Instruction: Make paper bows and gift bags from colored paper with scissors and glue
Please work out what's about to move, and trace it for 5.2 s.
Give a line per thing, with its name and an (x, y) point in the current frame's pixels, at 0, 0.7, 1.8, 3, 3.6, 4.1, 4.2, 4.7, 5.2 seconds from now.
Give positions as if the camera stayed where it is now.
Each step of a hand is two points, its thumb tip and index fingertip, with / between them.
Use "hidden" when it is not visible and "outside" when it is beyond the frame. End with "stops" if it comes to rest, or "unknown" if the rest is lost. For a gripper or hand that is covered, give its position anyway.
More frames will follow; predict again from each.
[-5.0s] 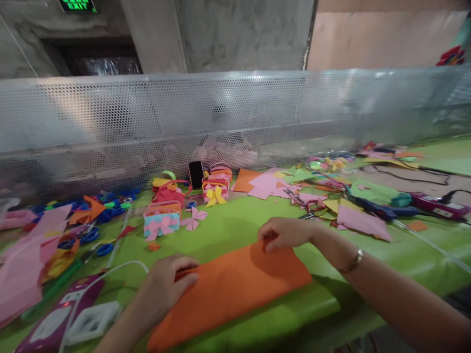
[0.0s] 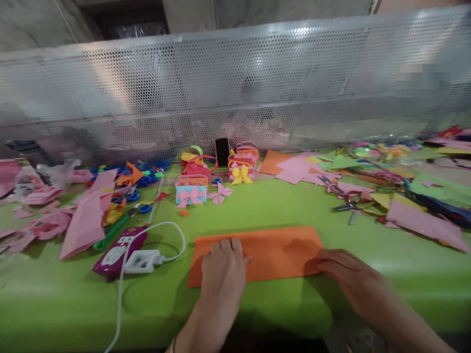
orange paper sheet: (258, 255) (260, 259) (257, 259) (281, 254) (278, 252) (294, 259) (291, 260) (274, 254) (269, 252)
left hand: (242, 256)/(234, 251) (244, 267)/(260, 248) (212, 241)/(218, 240) (226, 244)/(228, 242) (224, 243)/(229, 242) (223, 247)/(225, 243) (220, 245)/(221, 246) (211, 241)/(212, 243) (209, 239)/(211, 246)
right hand: (335, 272)/(310, 271) (328, 278)/(312, 272) (325, 272)/(315, 271) (251, 289)/(241, 275) (274, 280)/(258, 266) unknown

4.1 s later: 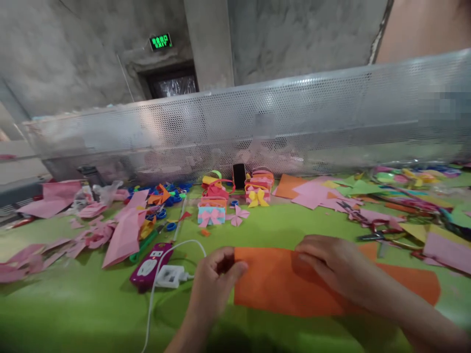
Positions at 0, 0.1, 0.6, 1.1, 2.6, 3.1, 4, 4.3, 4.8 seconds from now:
orange paper sheet: (316, 282) (314, 284) (296, 279) (290, 279) (288, 274) (289, 276) (290, 274) (294, 275) (293, 271)
left hand: (247, 264)/(248, 261) (244, 262)/(244, 264) (234, 259)/(234, 261) (230, 259)/(231, 266) (227, 258)/(228, 266) (227, 259)/(229, 247) (264, 260)/(273, 264) (289, 276)/(296, 263) (288, 272)/(300, 264)

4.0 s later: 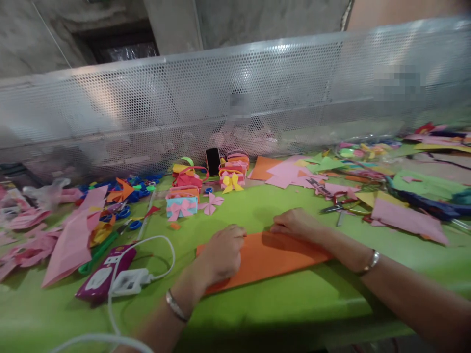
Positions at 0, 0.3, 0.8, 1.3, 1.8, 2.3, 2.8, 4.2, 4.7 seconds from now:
left hand: (235, 249)/(245, 251) (258, 262)/(266, 247) (257, 258)/(270, 248) (256, 257)/(270, 245) (257, 260)/(269, 245) (259, 263)/(268, 246) (258, 262)/(269, 244) (227, 341)/(216, 274) (212, 330)/(213, 284)
right hand: (272, 228)/(283, 232) (271, 228)/(280, 230) (305, 221)/(305, 222) (285, 306)/(279, 267) (274, 322)/(269, 269) (283, 291)/(276, 248) (304, 254)/(307, 229) (289, 284)/(280, 245) (205, 331)/(205, 270)

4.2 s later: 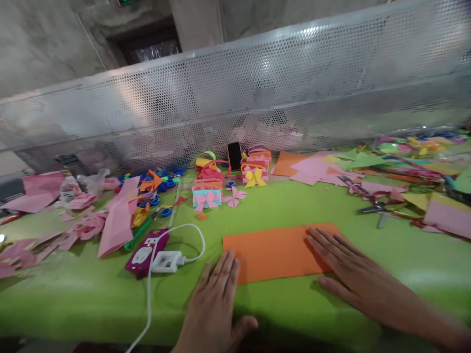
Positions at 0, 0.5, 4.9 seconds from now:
left hand: (256, 322)/(244, 261) (240, 311)/(242, 269) unknown
right hand: (318, 280)/(311, 240) (239, 309)/(234, 255) (318, 268)/(304, 257)

